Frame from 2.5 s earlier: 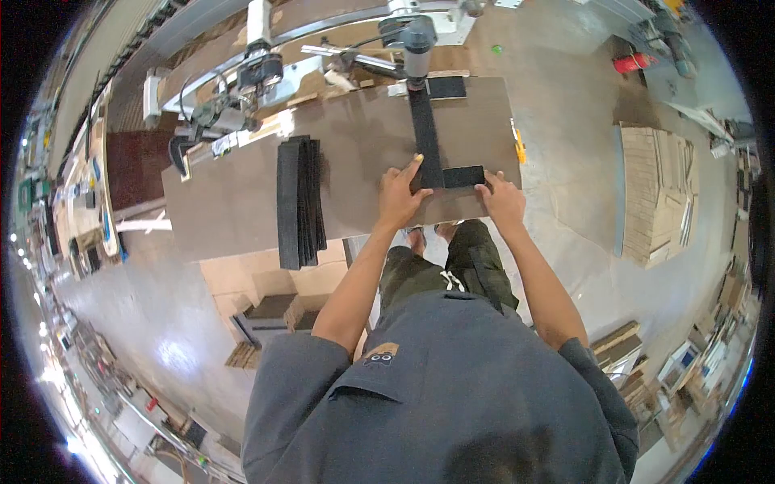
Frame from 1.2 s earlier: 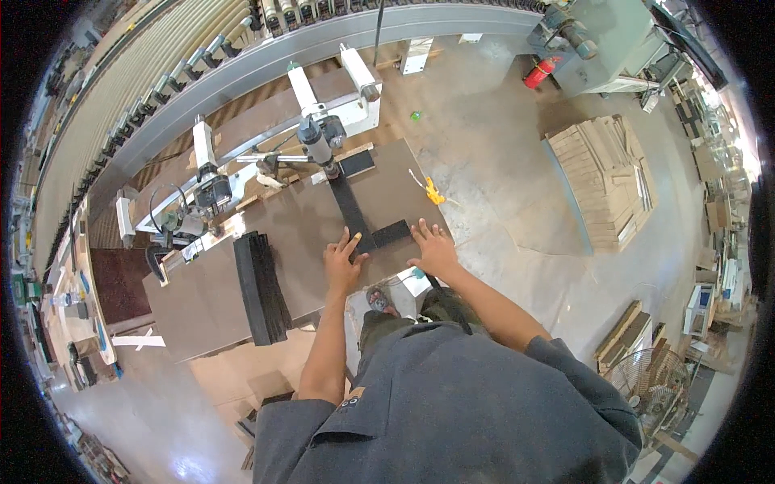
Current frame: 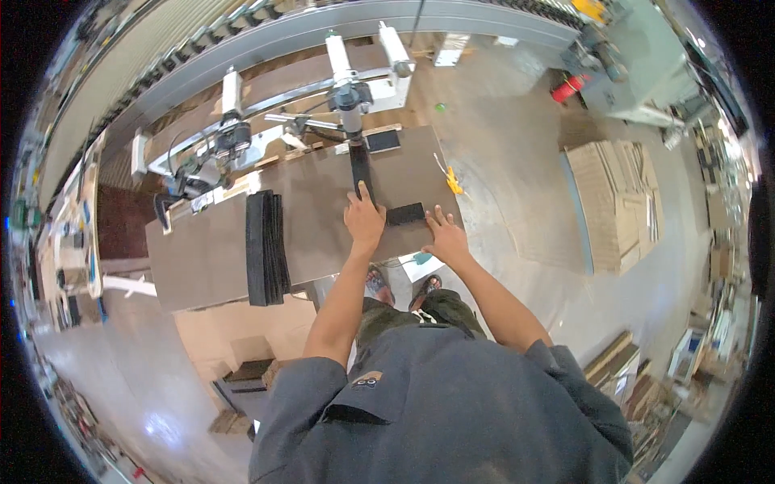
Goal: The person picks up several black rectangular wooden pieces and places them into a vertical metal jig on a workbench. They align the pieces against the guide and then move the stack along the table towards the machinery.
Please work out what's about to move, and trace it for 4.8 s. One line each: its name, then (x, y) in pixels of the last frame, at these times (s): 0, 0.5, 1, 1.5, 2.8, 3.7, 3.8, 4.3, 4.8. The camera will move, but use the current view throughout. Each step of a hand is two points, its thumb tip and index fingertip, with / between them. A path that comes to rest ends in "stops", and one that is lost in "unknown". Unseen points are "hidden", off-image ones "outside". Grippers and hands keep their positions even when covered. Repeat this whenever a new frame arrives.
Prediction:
long black wooden strip: (363, 180) (329, 225) stops
long black wooden strip: (256, 249) (255, 240) (250, 238) (366, 186) (364, 182) (369, 179) (368, 176) (370, 181) (368, 191)
left hand: (378, 206)/(360, 183) (274, 254)/(249, 242) (262, 248)/(243, 231) (374, 183)/(359, 170) (377, 231)/(367, 207) (379, 225)/(369, 202) (380, 223)/(370, 201) (379, 226)/(372, 204) (344, 193)/(365, 180)

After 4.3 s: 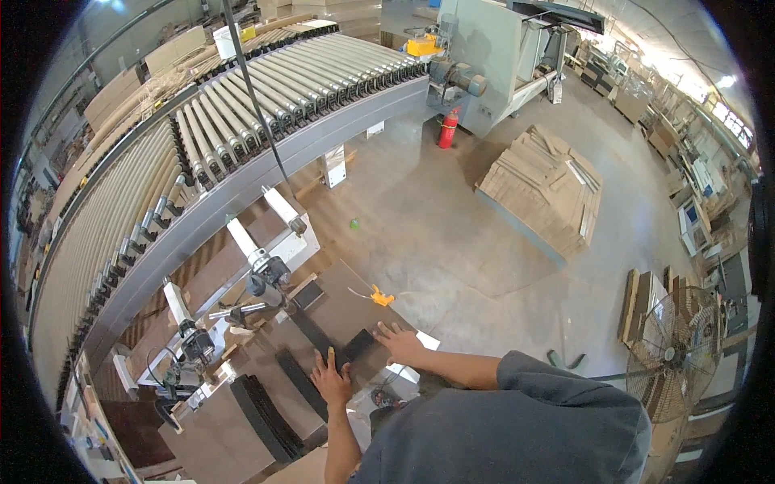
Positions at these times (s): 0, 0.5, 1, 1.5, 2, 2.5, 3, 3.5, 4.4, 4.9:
long black wooden strip: (316, 336) (319, 345) (323, 345) (304, 353) (315, 338) (316, 339) (319, 343) (310, 340) stops
left hand: (347, 364)/(331, 350) (304, 353)/(313, 336) (309, 339)/(315, 332) (313, 373)/(293, 370) (334, 357)/(308, 349) (351, 369)/(325, 357) (356, 367)/(328, 353) (351, 361)/(325, 350) (337, 340)/(311, 338) (330, 344)/(305, 336)
right hand: (390, 365)/(375, 333) (390, 370)/(374, 337) (391, 368)/(375, 336) (391, 369)/(375, 337) (394, 367)/(378, 336) (397, 368)/(380, 337) (378, 362)/(377, 348) outside outside outside

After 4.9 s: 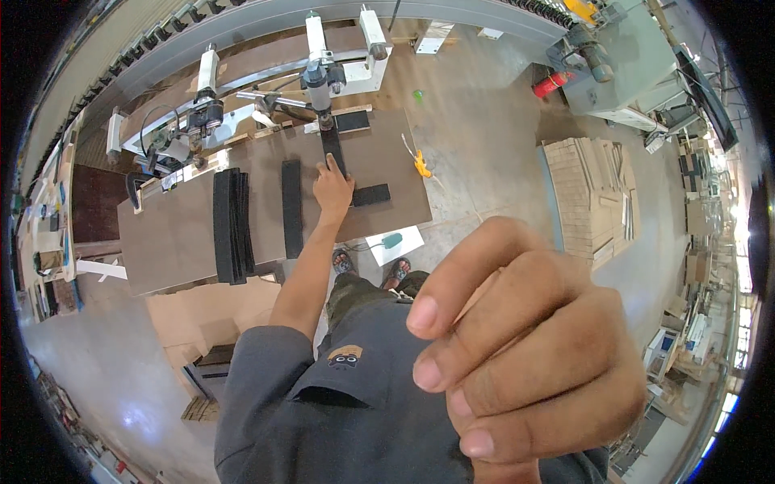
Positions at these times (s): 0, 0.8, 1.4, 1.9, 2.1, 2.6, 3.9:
long black wooden strip: (335, 163) (293, 204) stops
long black wooden strip: (223, 227) (224, 219) (307, 181) (340, 162) (337, 164) stops
left hand: (346, 177)/(327, 156) (251, 221)/(227, 209) (317, 194)/(303, 176) (343, 199)/(332, 176) (342, 213)/(341, 188) (343, 213)/(342, 193) (336, 211)/(343, 195)
right hand: outside/(478, 439) (368, 206)/(382, 201) (398, 233)/(412, 195) (399, 236)/(413, 198) (398, 235)/(411, 196) (399, 236)/(412, 199) (392, 233)/(405, 195)

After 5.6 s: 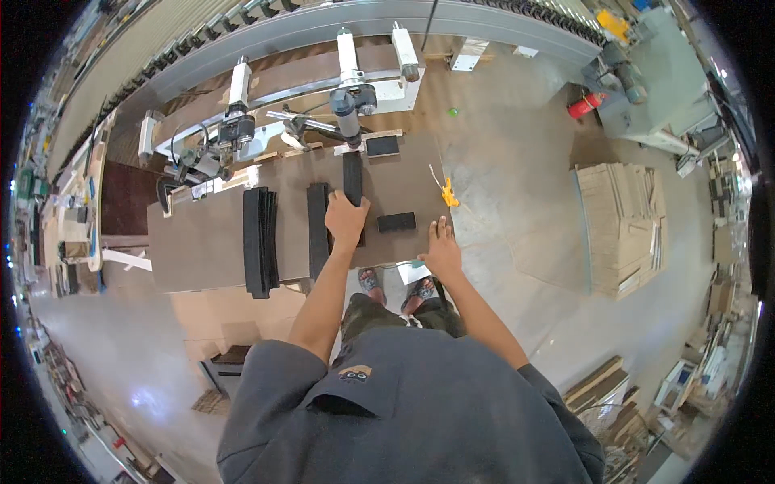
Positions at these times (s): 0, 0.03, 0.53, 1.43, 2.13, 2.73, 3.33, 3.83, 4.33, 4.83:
long black wooden strip: (354, 191) (355, 190) (361, 193) (367, 189) (364, 187) (363, 192) (358, 187) (323, 203) (310, 232) (310, 232)
long black wooden strip: (252, 242) (252, 242) (252, 242) (252, 242) (252, 242) (252, 242) (252, 242) (252, 242) (248, 238) (347, 201)
left hand: (364, 201)/(345, 198) (365, 196)/(346, 193) (373, 236)/(358, 210) (382, 232)/(366, 208) (384, 228)/(372, 206) (378, 232)/(364, 208) (370, 200)/(360, 174) (336, 225)/(323, 200) (262, 245)/(238, 230) (355, 215)/(340, 196)

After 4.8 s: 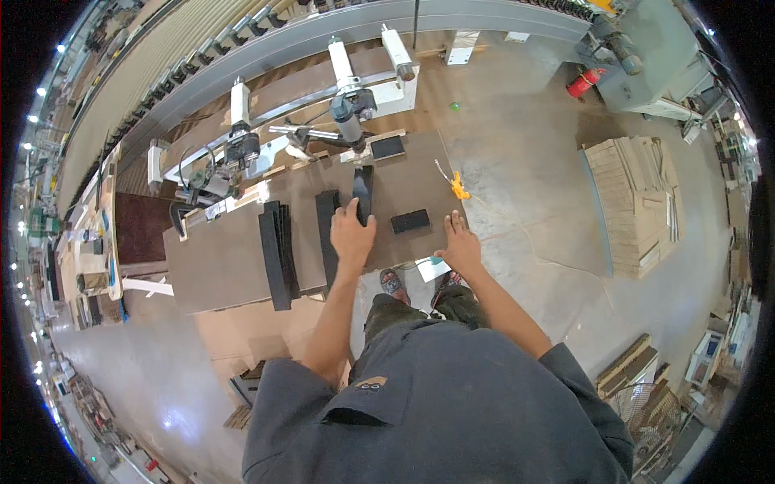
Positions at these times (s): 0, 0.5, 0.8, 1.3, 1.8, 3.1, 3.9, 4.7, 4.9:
long black wooden strip: (362, 203) (371, 185) (376, 191) (373, 190) (374, 194) (373, 191) (375, 193) (366, 220) (371, 239)
left hand: (371, 217)/(354, 200) (377, 195)/(363, 183) (388, 191)/(376, 179) (392, 219)/(373, 195) (393, 236)/(382, 203) (393, 233)/(382, 199) (391, 202)/(365, 184) (359, 214)/(364, 206) (348, 221)/(377, 229)

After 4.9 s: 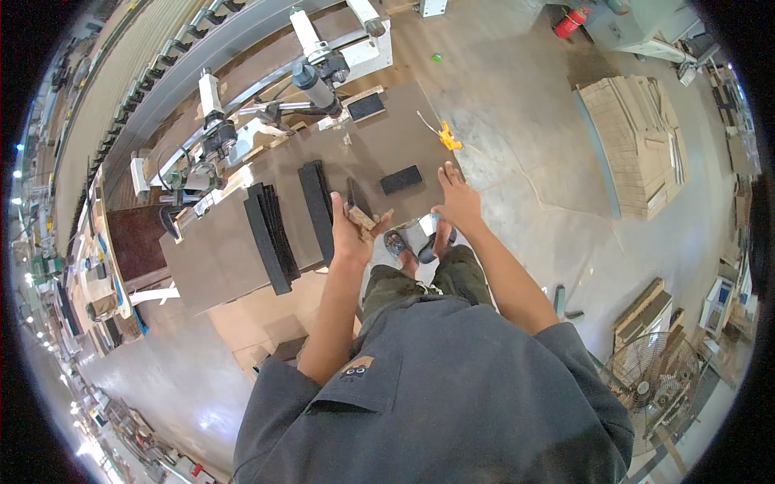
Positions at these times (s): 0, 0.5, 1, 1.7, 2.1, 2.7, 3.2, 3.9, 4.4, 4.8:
long black wooden strip: (358, 206) (404, 148) (356, 168) (355, 155) (357, 157) (358, 154) (361, 155) (359, 153) (347, 162) (312, 212)
left hand: (331, 191)/(364, 195) (400, 168)/(385, 140) (370, 176)/(345, 179) (375, 200)/(359, 179) (375, 200)/(357, 180) (376, 197)/(359, 177) (379, 194)/(363, 174) (378, 167)/(356, 146) (367, 183)/(344, 162) (329, 234)/(309, 221)

